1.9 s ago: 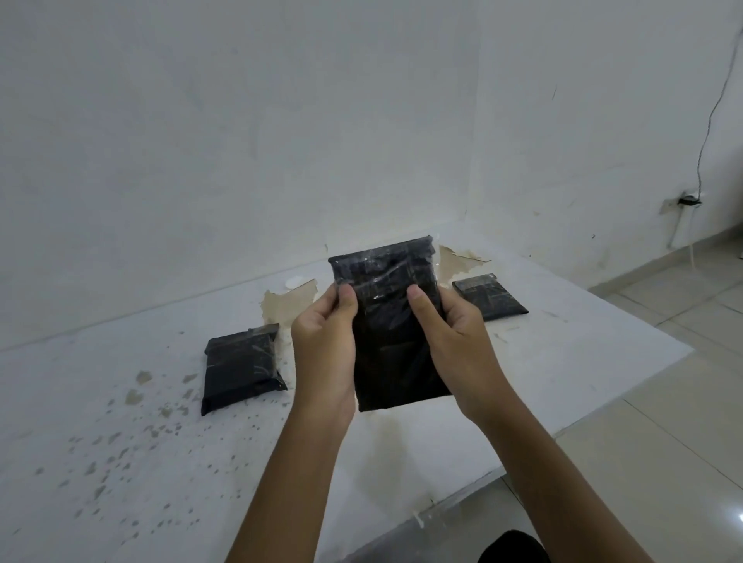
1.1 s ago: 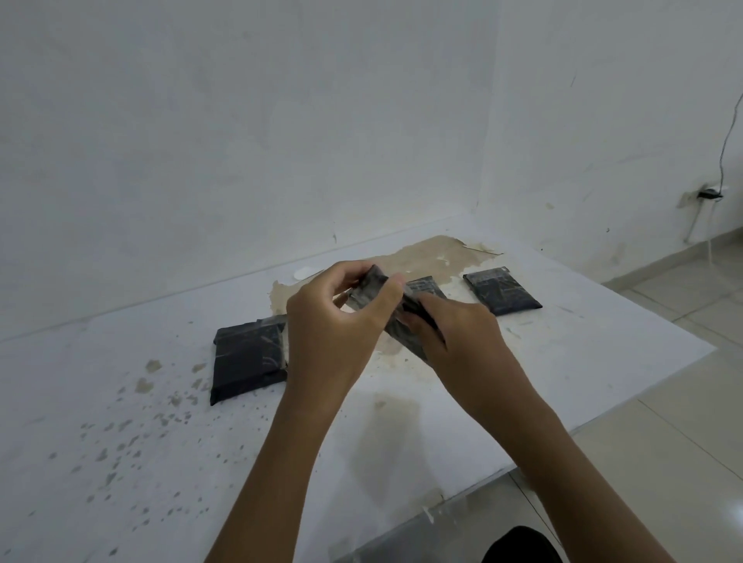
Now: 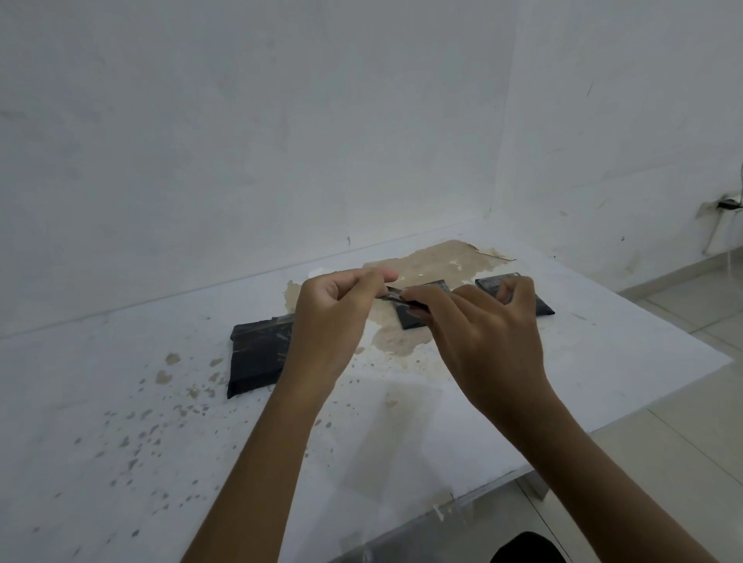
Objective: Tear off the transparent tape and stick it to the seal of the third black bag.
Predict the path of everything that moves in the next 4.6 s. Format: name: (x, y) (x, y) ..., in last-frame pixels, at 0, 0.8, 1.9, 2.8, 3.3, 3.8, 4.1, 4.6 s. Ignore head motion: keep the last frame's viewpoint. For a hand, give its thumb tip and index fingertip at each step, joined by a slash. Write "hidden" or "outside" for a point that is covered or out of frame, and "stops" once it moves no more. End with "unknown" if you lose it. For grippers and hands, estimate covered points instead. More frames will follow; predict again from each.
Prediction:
flat black plastic bag: (401, 298) (418, 308) (413, 389) (419, 404) stops
left hand: (375, 274)/(400, 270) (412, 304)/(417, 288) (377, 333)/(385, 356) (413, 379)/(392, 343) (410, 379)/(379, 344) (415, 379)/(412, 341) (420, 383)/(420, 349) (407, 377)/(397, 344)
right hand: (423, 302)/(422, 286) (436, 303)/(435, 297) (434, 342)/(446, 329) (432, 377)/(448, 348) (435, 379)/(448, 352) (435, 379)/(454, 356) stops

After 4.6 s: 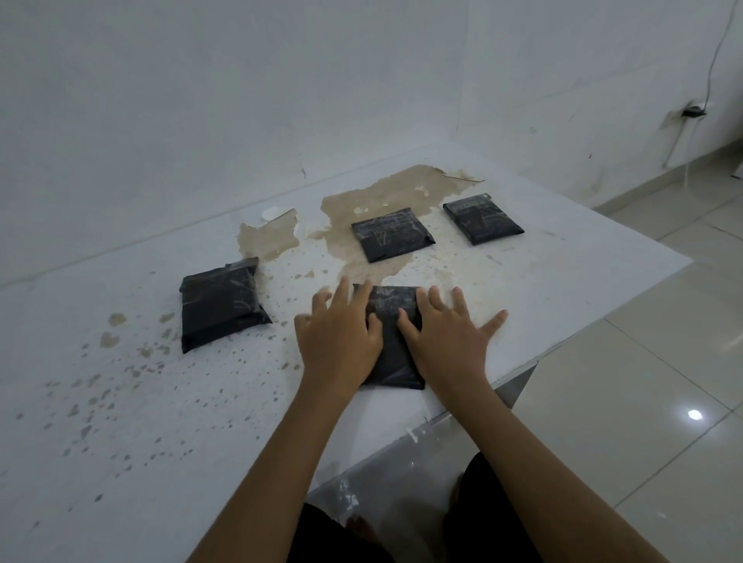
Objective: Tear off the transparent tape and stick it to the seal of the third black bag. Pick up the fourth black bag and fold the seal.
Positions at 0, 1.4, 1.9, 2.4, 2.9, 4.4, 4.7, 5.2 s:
thick black plastic bag: (222, 305) (222, 305) (226, 301) (262, 287) (381, 301) (381, 305) (381, 312) (388, 312)
left hand: (374, 310)/(362, 276) (252, 294)/(251, 279) (212, 291)/(197, 323) (256, 302)/(227, 286) (354, 267)/(346, 273) (332, 262)/(327, 255) (327, 278)/(336, 270) (341, 267)/(348, 285)
right hand: (403, 310)/(420, 286) (362, 316)/(359, 291) (328, 336)/(327, 308) (331, 303)/(331, 294) (394, 263)/(384, 274) (420, 253)/(411, 244) (419, 263)/(410, 256) (398, 267)/(413, 259)

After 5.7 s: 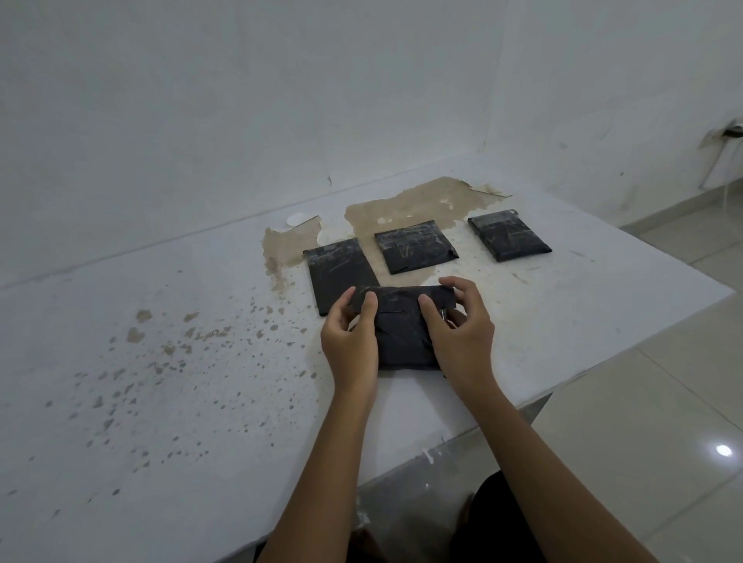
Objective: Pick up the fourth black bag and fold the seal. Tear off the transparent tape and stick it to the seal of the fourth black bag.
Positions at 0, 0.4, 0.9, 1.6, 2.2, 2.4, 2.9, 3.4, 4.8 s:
thick black plastic bag: (403, 330) (401, 330) (405, 327) (404, 332) (415, 330) (414, 330) (412, 331) (408, 333) (420, 350)
left hand: (369, 293)/(352, 284) (367, 296)/(356, 277) (411, 333)/(398, 298) (361, 303)/(363, 294) (393, 299)/(375, 287) (391, 298)/(373, 285) (392, 300)/(382, 291) (397, 345)/(391, 305) (403, 363)/(399, 326)
right hand: (428, 297)/(441, 279) (412, 302)/(407, 296) (423, 321)/(416, 307) (420, 326)/(403, 305) (446, 283)/(456, 316) (451, 295)/(447, 311) (417, 331)/(419, 301) (409, 342)/(421, 311) (445, 446)/(448, 462)

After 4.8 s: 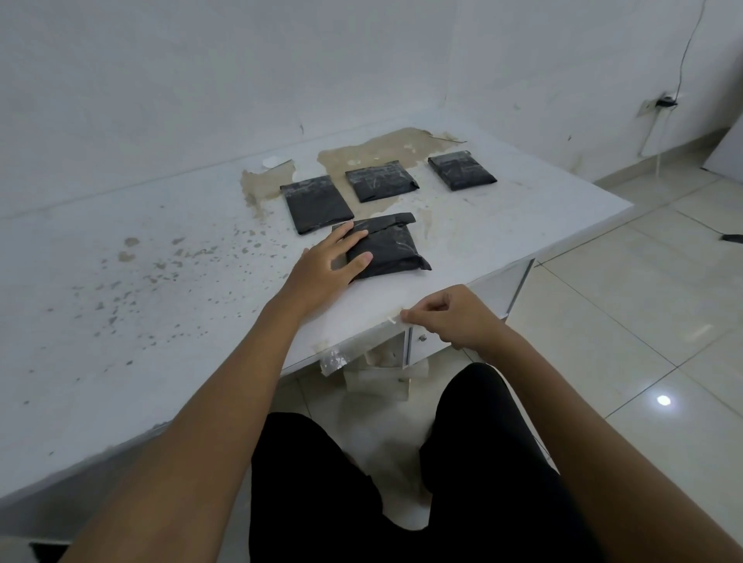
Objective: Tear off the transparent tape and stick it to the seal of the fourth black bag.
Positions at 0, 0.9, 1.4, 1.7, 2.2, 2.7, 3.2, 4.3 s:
strip of transparent tape: (362, 345) (400, 254) (360, 164) (350, 177) (371, 201) (370, 184) (376, 178) (367, 190)
left hand: (370, 252)/(367, 229) (369, 255)/(364, 228) (368, 253)/(354, 219) (363, 248)/(349, 220) (344, 208)/(349, 213) (336, 181)/(346, 190) (360, 181)/(367, 207) (327, 195)/(335, 207)
right hand: (404, 309)/(406, 322) (409, 242)/(409, 253) (354, 128)/(357, 144) (368, 154)/(362, 165) (379, 166)/(371, 172) (376, 144)/(370, 154) (387, 145)/(380, 155) (406, 170)/(397, 177)

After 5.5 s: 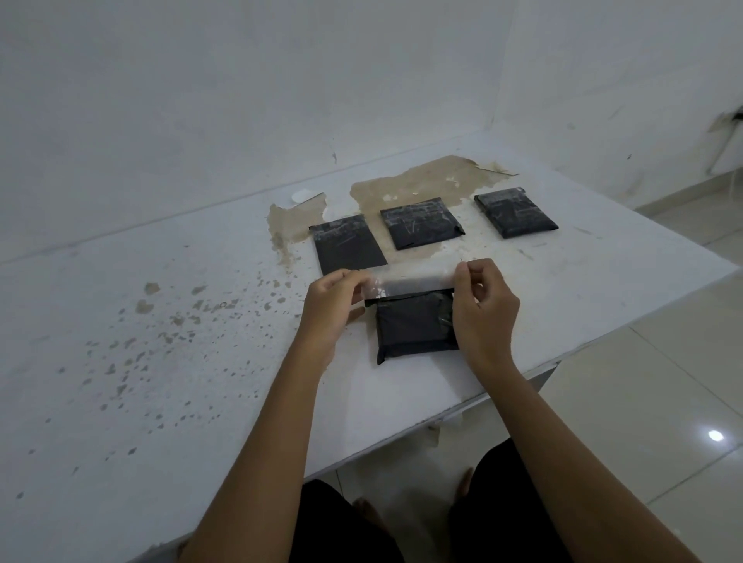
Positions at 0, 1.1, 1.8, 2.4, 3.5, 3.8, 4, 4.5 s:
strip of transparent tape: (411, 279) (414, 290) stops
left hand: (366, 277)/(374, 284) (367, 283)/(377, 291) (373, 286)/(379, 300) (369, 288)/(379, 295) (366, 290)/(375, 308) (365, 290)/(373, 311) (366, 289)/(373, 302) (365, 289)/(370, 298)
right hand: (465, 267)/(458, 278) (468, 278)/(459, 292) (461, 277)/(461, 298) (455, 284)/(459, 295) (461, 284)/(456, 300) (460, 289)/(464, 318) (459, 286)/(462, 309) (459, 287)/(455, 291)

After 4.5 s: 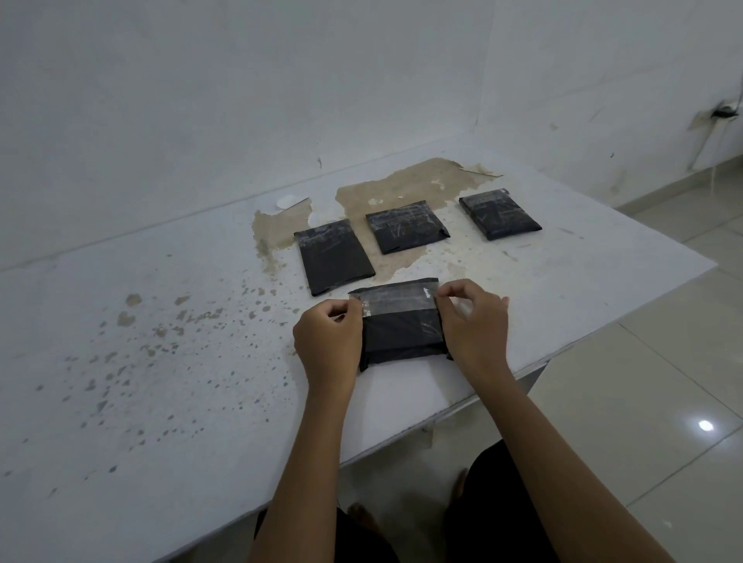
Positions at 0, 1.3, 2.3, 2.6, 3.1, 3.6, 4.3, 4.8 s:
thick black plastic bag: (401, 323) (401, 323) (401, 323) (401, 323) (401, 323) (400, 314) (393, 269) (380, 268)
strip of transparent tape: (398, 300) (397, 300) (392, 298) (387, 299) (393, 299) (397, 294) (399, 242) (398, 252)
left hand: (350, 296)/(355, 304) (349, 298)/(350, 291) (409, 312)/(408, 279) (413, 310)/(388, 280) (410, 312)/(354, 287) (415, 311)/(356, 279) (413, 282)/(350, 226) (385, 293)/(362, 218)
right hand: (443, 291)/(440, 295) (443, 291)/(435, 287) (443, 285)/(426, 307) (433, 296)/(428, 294) (434, 296)/(430, 292) (437, 291)/(431, 285) (440, 263)/(431, 245) (430, 209)/(416, 198)

